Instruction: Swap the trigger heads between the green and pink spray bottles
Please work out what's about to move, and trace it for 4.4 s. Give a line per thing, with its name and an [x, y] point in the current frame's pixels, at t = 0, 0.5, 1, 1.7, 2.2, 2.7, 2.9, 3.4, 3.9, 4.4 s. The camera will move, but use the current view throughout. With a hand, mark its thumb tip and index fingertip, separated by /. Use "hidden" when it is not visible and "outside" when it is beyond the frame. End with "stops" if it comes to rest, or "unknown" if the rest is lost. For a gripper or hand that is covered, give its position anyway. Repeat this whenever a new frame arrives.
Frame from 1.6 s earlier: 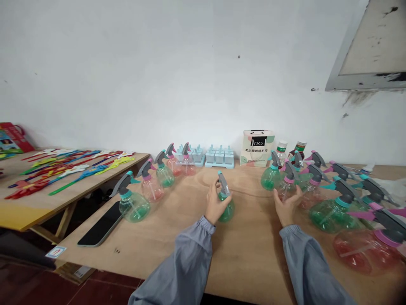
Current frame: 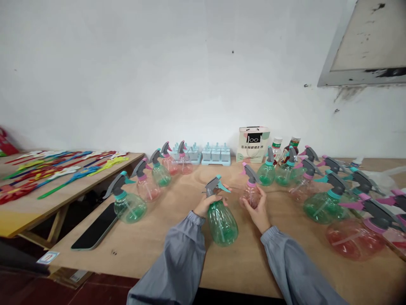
green spray bottle with teal trigger: [221, 219] [220, 219] [194, 193] [175, 189] [176, 171] stops
pink spray bottle with pink trigger: [251, 192] [250, 192] [250, 192] [251, 191] [251, 193] [251, 193] [242, 195] [221, 206] [220, 207] [220, 210]
green spray bottle with teal trigger: [266, 170] [266, 170] [266, 170] [266, 170] [266, 170] [266, 170] [266, 170] [266, 170] [266, 171] [258, 190]
left hand: [223, 197]/[227, 190] [218, 194]/[223, 186] [198, 178]/[194, 175] [181, 191]/[167, 180] [181, 176]/[168, 168] [183, 171]/[167, 167] [217, 186]/[204, 171] [224, 190]/[222, 177] [223, 191]/[223, 177] [215, 187]/[219, 185]

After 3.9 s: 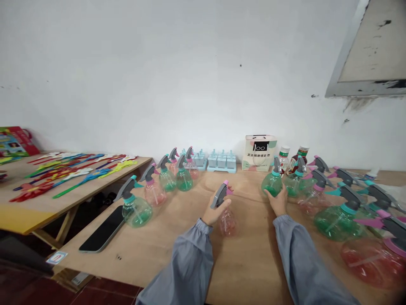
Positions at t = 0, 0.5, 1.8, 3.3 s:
pink spray bottle with pink trigger: [226, 215] [226, 219] [229, 225] [209, 202]
green spray bottle with teal trigger: [273, 180] [265, 199] [263, 198] [262, 200]
left hand: [229, 199]/[229, 184] [221, 194]/[226, 192] [223, 201]/[226, 193] [208, 186]/[207, 184]
right hand: [265, 188]/[281, 182] [258, 210]/[272, 200] [256, 210]/[269, 197] [256, 211]/[268, 198]

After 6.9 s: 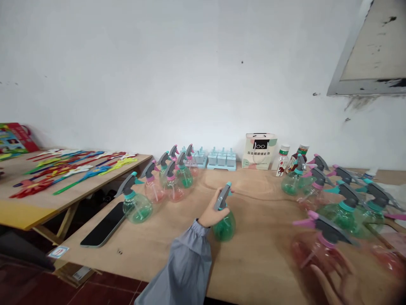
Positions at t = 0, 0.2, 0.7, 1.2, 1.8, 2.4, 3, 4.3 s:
green spray bottle with teal trigger: [224, 220] [225, 218] [224, 219] [225, 225] [225, 224] [225, 226] [221, 226] [161, 202]
pink spray bottle with pink trigger: hidden [277, 222] [265, 202] [264, 204] stops
left hand: [232, 209]/[233, 188] [231, 204]/[229, 186] [222, 194]/[222, 186] [219, 198]/[221, 195] [218, 198]/[219, 195] [219, 199]/[220, 194] [218, 198]/[222, 195] [153, 182]/[149, 185]

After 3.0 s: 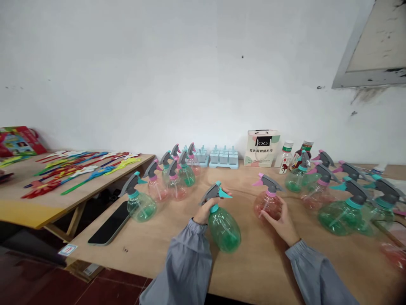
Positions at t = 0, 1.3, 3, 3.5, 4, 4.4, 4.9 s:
green spray bottle with teal trigger: [223, 225] [163, 201] stops
pink spray bottle with pink trigger: [268, 202] [267, 204] [231, 213] stops
green spray bottle with teal trigger: [342, 213] [342, 213] [337, 212] [266, 204] stops
left hand: [220, 196]/[224, 193] [155, 181]/[151, 184] [231, 185]/[227, 175] [226, 192]/[228, 183] [226, 193]/[226, 185] stops
right hand: [262, 211]/[274, 196] [261, 212]/[272, 196] [326, 203]/[353, 202] [262, 211]/[274, 194] stops

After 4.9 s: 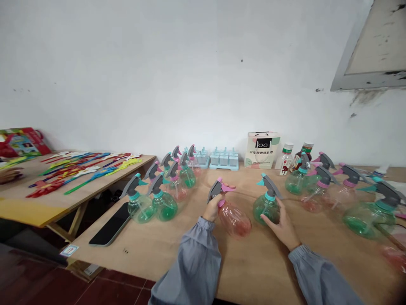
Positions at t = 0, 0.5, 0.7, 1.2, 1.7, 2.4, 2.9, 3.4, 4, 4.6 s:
pink spray bottle with pink trigger: [232, 215] [229, 209] [215, 203] [214, 186] [208, 166] stops
green spray bottle with teal trigger: [267, 206] [267, 206] [267, 207] [267, 207] [266, 206] [257, 205] [229, 209] [228, 217] [228, 221] [228, 221]
pink spray bottle with pink trigger: [316, 195] [316, 195] [316, 195] [316, 195] [316, 195] [316, 195] [316, 195] [310, 194] [268, 200] [268, 200]
left hand: [226, 194]/[225, 187] [226, 189]/[225, 182] [220, 185]/[218, 179] [220, 193]/[208, 183] [214, 172]/[201, 169] [257, 202]/[242, 175] [229, 189]/[225, 180] [223, 195]/[225, 183] [220, 197]/[223, 193] [220, 197]/[224, 191]
right hand: [263, 214]/[274, 197] [263, 214]/[274, 197] [263, 214]/[273, 197] [263, 214]/[274, 197] [263, 214]/[272, 198] [248, 214]/[262, 199] [299, 194]/[330, 191] [294, 196]/[322, 190] [257, 206]/[274, 192] [257, 207]/[274, 192]

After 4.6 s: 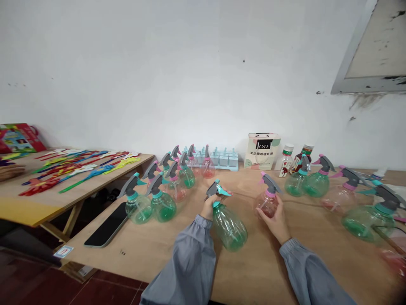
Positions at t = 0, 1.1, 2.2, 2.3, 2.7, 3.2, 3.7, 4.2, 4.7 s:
green spray bottle with teal trigger: [228, 223] [208, 204] [203, 176] stops
pink spray bottle with pink trigger: [268, 202] [267, 202] [267, 203] [265, 202] [252, 209] [233, 209] [226, 214] [225, 213] [232, 214]
green spray bottle with teal trigger: [296, 181] [296, 181] [296, 181] [296, 181] [296, 181] [296, 181] [297, 182] [294, 181] [273, 202]
left hand: [220, 198]/[224, 191] [212, 185]/[212, 182] [211, 180]/[195, 173] [211, 178]/[195, 172] [237, 200]/[220, 180] [238, 202]/[227, 183] [230, 205]/[234, 187] [233, 202]/[234, 187] [226, 192]/[225, 187]
right hand: [257, 208]/[274, 193] [257, 209]/[273, 194] [256, 209]/[271, 194] [256, 210]/[271, 194] [247, 217]/[257, 200] [237, 224]/[242, 205] [291, 184]/[308, 182] [286, 184]/[306, 185] [266, 209]/[282, 200]

